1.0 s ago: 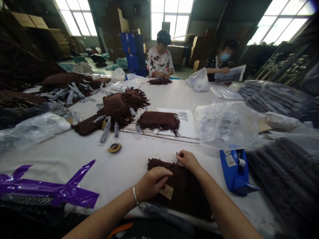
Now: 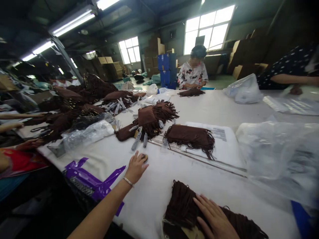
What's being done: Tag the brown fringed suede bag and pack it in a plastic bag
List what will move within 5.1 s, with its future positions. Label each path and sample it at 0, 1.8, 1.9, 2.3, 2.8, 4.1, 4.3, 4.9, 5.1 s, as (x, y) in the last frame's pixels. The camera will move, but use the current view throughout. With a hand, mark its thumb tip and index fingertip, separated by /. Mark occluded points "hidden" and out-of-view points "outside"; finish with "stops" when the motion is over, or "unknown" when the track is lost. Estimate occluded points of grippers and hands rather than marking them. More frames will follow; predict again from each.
translucent plastic bag with printed warning: (217, 144) (214, 140) (214, 140) (213, 142) (224, 150) (222, 162) (223, 163) (239, 172) (233, 179)
left hand: (149, 165)/(148, 160) (208, 149)/(204, 150) (207, 147)/(205, 150) (211, 160)/(208, 157) (221, 167)/(217, 163) (211, 173)/(210, 171) (185, 159)/(188, 153) (208, 168)/(210, 170) (200, 175)/(199, 174)

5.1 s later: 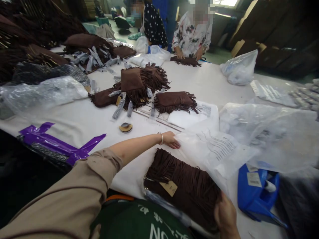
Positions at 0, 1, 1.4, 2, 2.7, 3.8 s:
brown fringed suede bag: (183, 187) (182, 193) (179, 200) (181, 197) (180, 157) (181, 155)
translucent plastic bag with printed warning: (212, 150) (186, 176) (182, 188) (181, 198) (177, 167) (177, 170)
left hand: (181, 145)/(181, 145) (147, 175)/(151, 174) (141, 183)/(146, 182) (134, 187)/(141, 184) (137, 167)/(140, 167) unknown
right hand: (218, 193)/(214, 187) (214, 211)/(208, 205) unknown

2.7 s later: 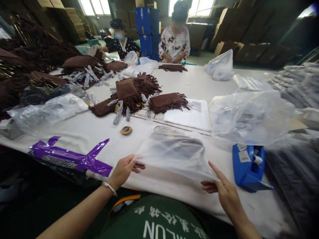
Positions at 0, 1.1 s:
translucent plastic bag with printed warning: (174, 154) (176, 161)
right hand: (214, 178)/(211, 166) (208, 196)/(210, 184)

